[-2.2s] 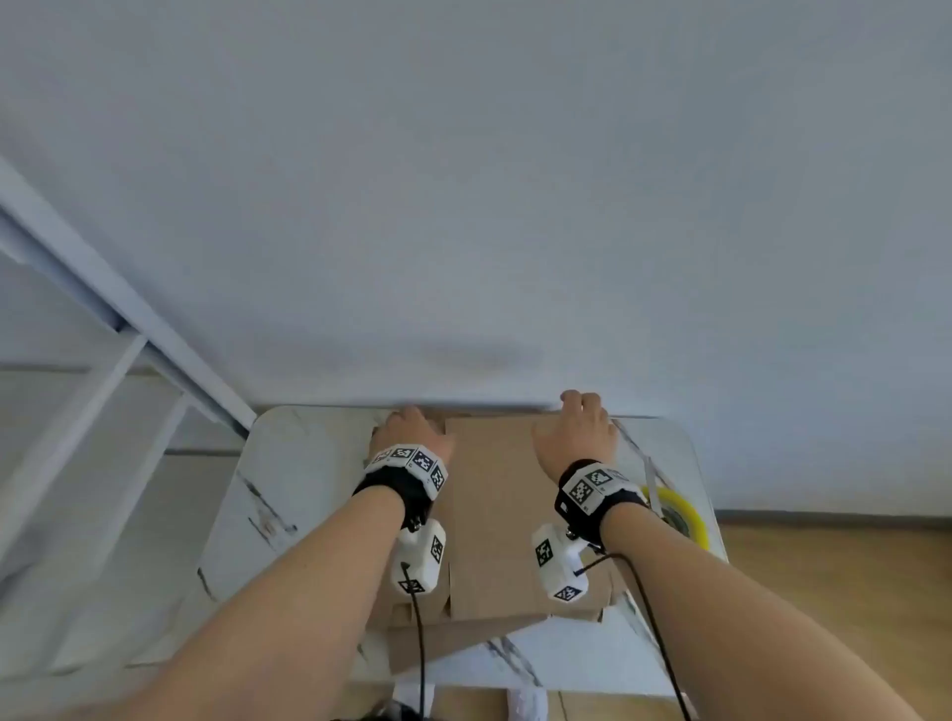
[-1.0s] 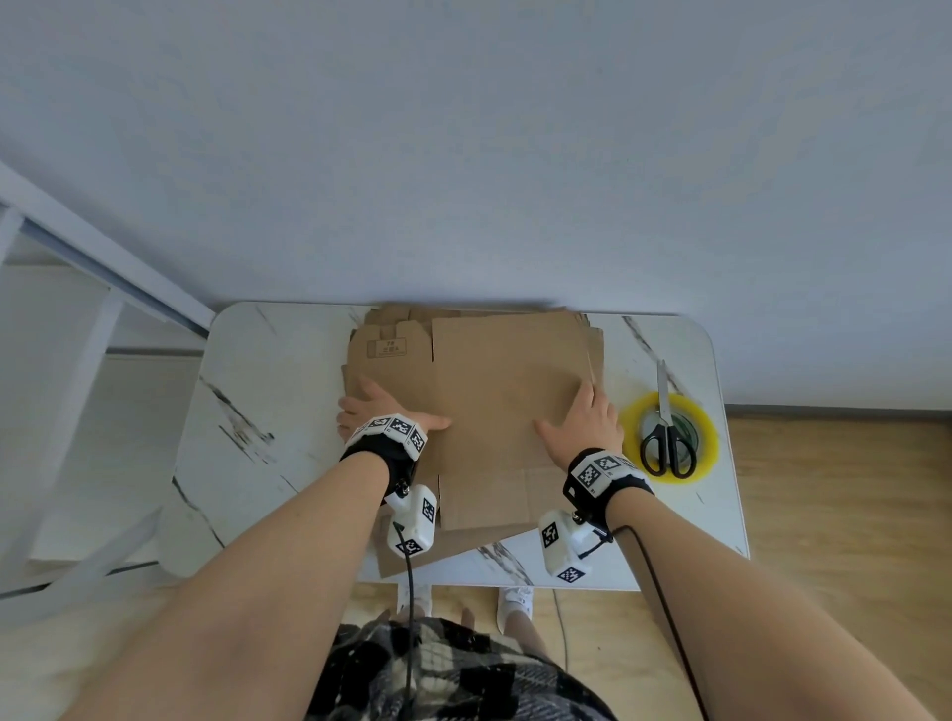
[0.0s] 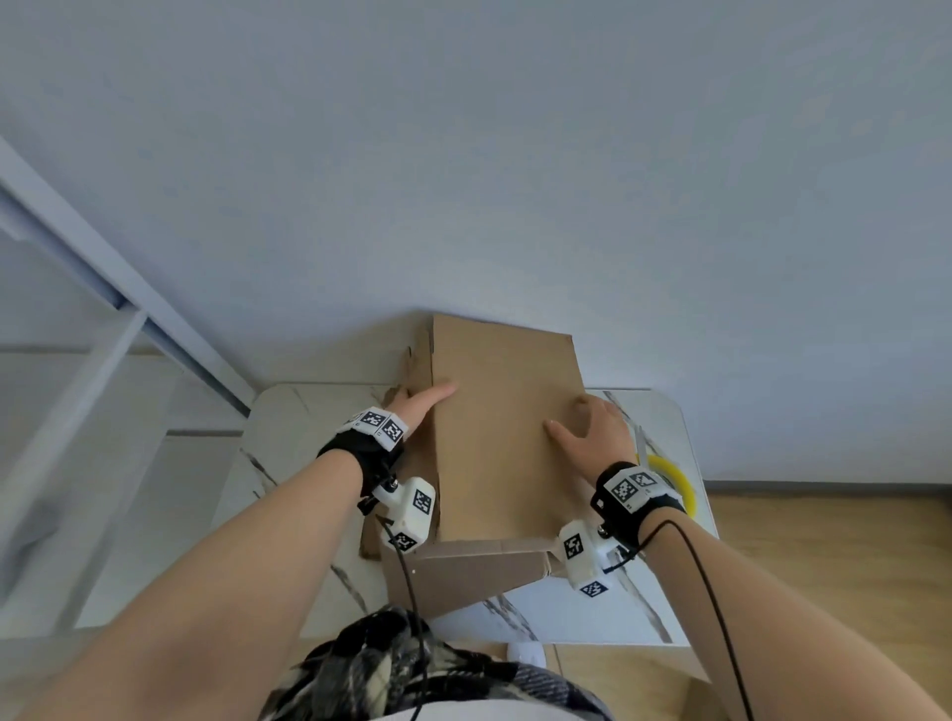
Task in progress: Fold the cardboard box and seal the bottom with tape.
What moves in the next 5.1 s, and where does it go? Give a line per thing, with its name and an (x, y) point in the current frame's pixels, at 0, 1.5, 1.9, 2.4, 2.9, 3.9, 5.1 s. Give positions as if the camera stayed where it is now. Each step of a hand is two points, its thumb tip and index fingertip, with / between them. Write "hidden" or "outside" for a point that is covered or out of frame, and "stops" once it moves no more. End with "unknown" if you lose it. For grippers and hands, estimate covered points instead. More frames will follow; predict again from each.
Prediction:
brown cardboard box: (494, 434) (496, 424) (524, 419) (534, 382) (484, 400) (483, 400) (478, 407)
left hand: (465, 375)/(417, 388) (426, 361)/(397, 375) (515, 439)/(430, 322) (429, 345)/(428, 281) (394, 352)/(373, 330) (400, 341)/(408, 359) (398, 354)/(407, 352)
right hand: (548, 421)/(578, 398) (583, 372)/(593, 388) (571, 397)/(586, 371) (627, 362)/(620, 353) (584, 353)/(580, 359) (558, 346)/(535, 364) (514, 389)/(545, 364)

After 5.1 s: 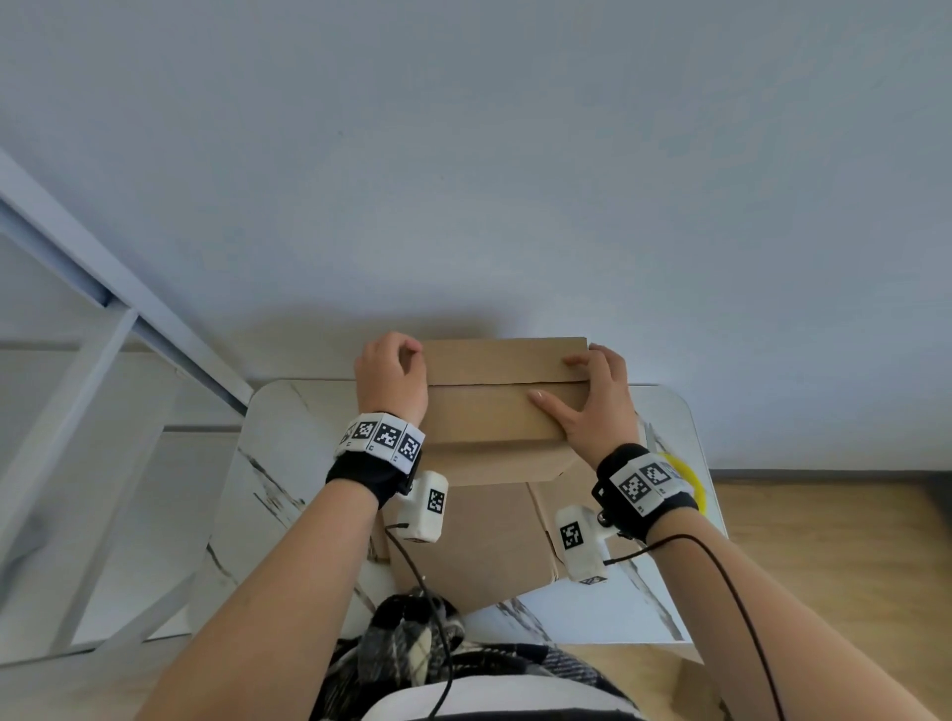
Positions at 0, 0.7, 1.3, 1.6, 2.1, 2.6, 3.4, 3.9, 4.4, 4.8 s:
yellow tape roll: (681, 483) (681, 483) (681, 483) (681, 483) (692, 488) (665, 489) (764, 414) (749, 377) (717, 350) (672, 345)
black-handled scissors: (652, 473) (652, 473) (647, 458) (642, 475) (679, 491) (693, 533) (694, 544) stops
left hand: (411, 355)/(420, 352) (541, 394)/(543, 346) (586, 400)/(550, 352) (669, 403)/(656, 342) (668, 478)/(671, 458) (683, 531)/(671, 520) (734, 394)/(729, 382) (733, 338)/(704, 347) (696, 308)/(683, 329) (623, 285)/(621, 313)
right hand: (535, 393)/(565, 366) (553, 397)/(567, 353) (663, 457)/(675, 446) (653, 501)/(665, 491) (696, 504)/(708, 505) (701, 542)/(723, 546) (751, 433)/(762, 403) (749, 399)/(750, 358) (731, 382)/(708, 348) (706, 375)/(694, 352)

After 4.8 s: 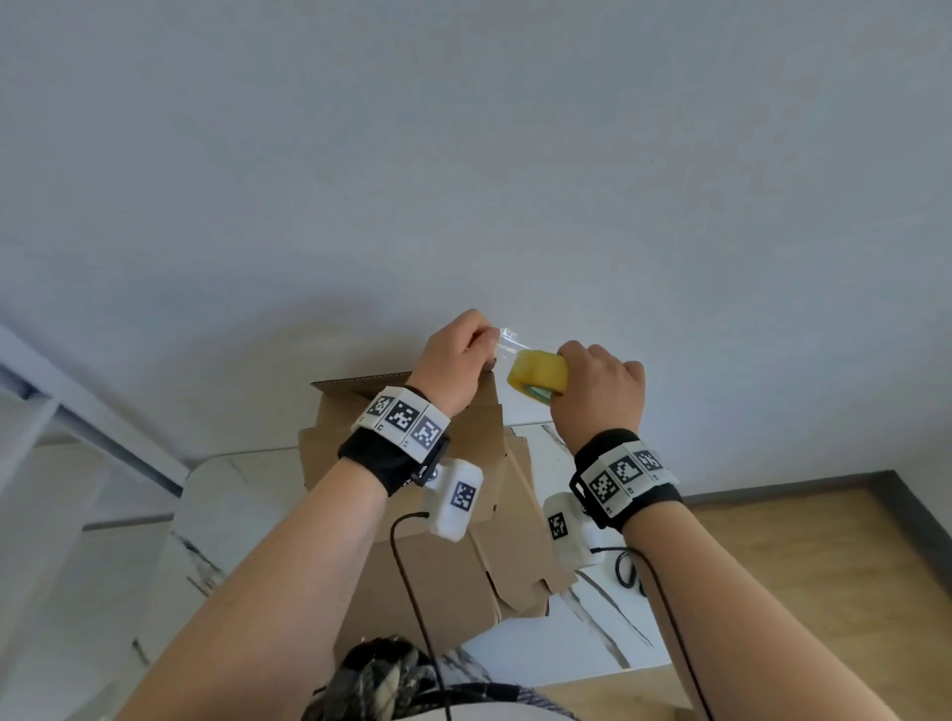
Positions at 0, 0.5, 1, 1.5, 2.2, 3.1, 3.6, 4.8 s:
yellow tape roll: (538, 375) (523, 376) (547, 396) (581, 445) (601, 435) (531, 410) (514, 423) (550, 360)
left hand: (488, 329)/(487, 351) (417, 350)/(431, 345) (406, 321)/(413, 339) (458, 294)/(463, 315) (458, 287)/(461, 305) (327, 393)/(336, 407) (308, 398)/(322, 410) (293, 411)/(310, 418)
right hand: (581, 398)/(568, 379) (564, 395)/(551, 379) (522, 395)/(546, 359) (558, 383)/(610, 419) (572, 388)/(620, 430) (478, 379)/(533, 387) (456, 401)/(507, 399) (420, 392)/(459, 374)

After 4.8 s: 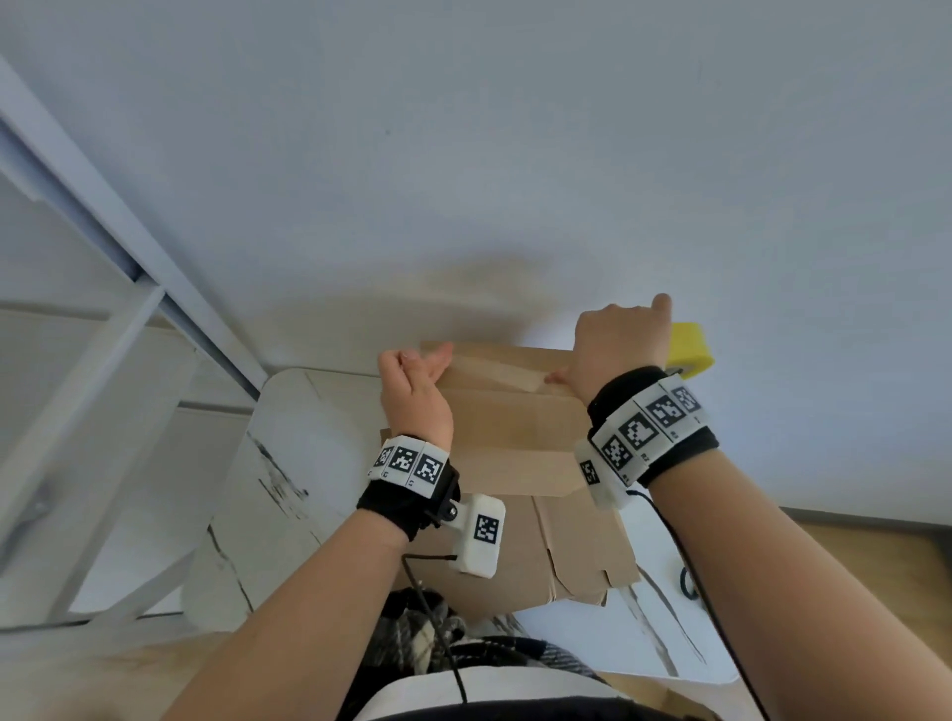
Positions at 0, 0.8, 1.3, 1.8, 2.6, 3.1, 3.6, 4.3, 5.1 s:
yellow tape roll: (681, 351) (668, 356) (653, 353) (658, 355) (654, 356) (585, 382) (617, 377) (658, 416) (649, 421)
left hand: (404, 354)/(423, 367) (384, 360)/(394, 371) (376, 378)/(389, 387) (400, 392)/(405, 406) (461, 350)/(427, 336) (464, 355)/(422, 334) (463, 352)/(422, 333) (467, 356)/(425, 334) (485, 359)/(426, 334)
right hand: (543, 362)/(599, 355) (526, 369)/(584, 367) (514, 368)/(567, 363) (518, 365)/(571, 364) (535, 356)/(569, 361) (540, 344)/(622, 374) (577, 340)/(650, 367) (612, 380)/(684, 395) (607, 386)/(667, 402)

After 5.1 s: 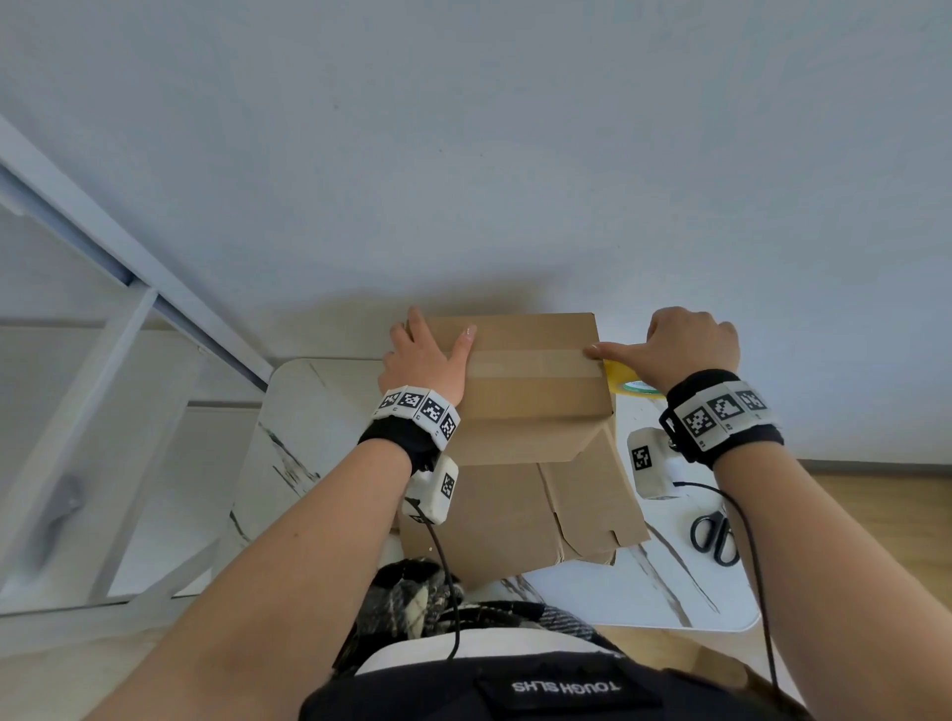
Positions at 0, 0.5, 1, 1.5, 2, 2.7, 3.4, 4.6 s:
brown cardboard box: (513, 387) (517, 385) (504, 380) (508, 374) (506, 376) (507, 374) (507, 374) (465, 384)
yellow tape roll: (637, 376) (638, 377) (632, 377) (640, 371) (629, 388) (656, 382) (651, 383) (611, 382)
black-handled scissors: (717, 529) (717, 529) (717, 529) (717, 529) (728, 517) (743, 502) (712, 454) (605, 452)
left hand: (467, 328)/(409, 310) (474, 325)/(425, 288) (567, 334)/(531, 294) (609, 336)/(552, 303) (622, 352)/(544, 307) (618, 352)/(546, 305) (613, 355)/(546, 307) (566, 347)/(505, 315)
right hand: (592, 344)/(655, 355) (598, 345)/(655, 361) (596, 343)/(649, 356) (656, 320)/(677, 369) (631, 341)/(638, 363) (713, 525)/(721, 534) (702, 460)/(717, 461) (587, 454)/(581, 437)

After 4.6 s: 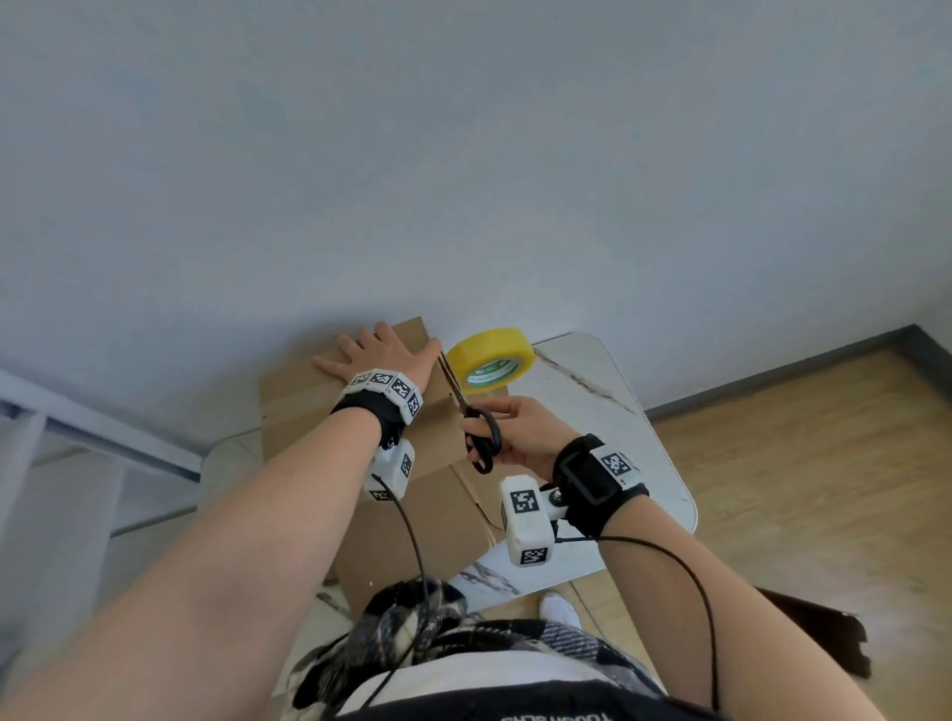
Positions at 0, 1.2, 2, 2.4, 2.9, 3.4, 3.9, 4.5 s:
brown cardboard box: (357, 404) (330, 407) stops
yellow tape roll: (489, 360) (461, 358) (570, 316) (569, 317) (542, 342) (543, 337) (547, 324) (541, 371)
black-handled scissors: (470, 415) (441, 397) (548, 342) (541, 350) (503, 410) (490, 415) (497, 424) (497, 424)
left hand: (433, 341)/(378, 333) (405, 341)/(354, 344) (422, 361)/(345, 337) (425, 352)/(357, 324) (425, 362)/(367, 326) (425, 356)/(370, 325) (426, 355)/(370, 325) (432, 340)/(367, 315)
right hand: (461, 423)/(461, 413) (427, 381)/(427, 408) (543, 363)/(551, 352) (546, 369)/(547, 358) (513, 415)/(513, 411) (510, 419)/(507, 420) (541, 356)/(540, 320) (527, 397)/(556, 382)

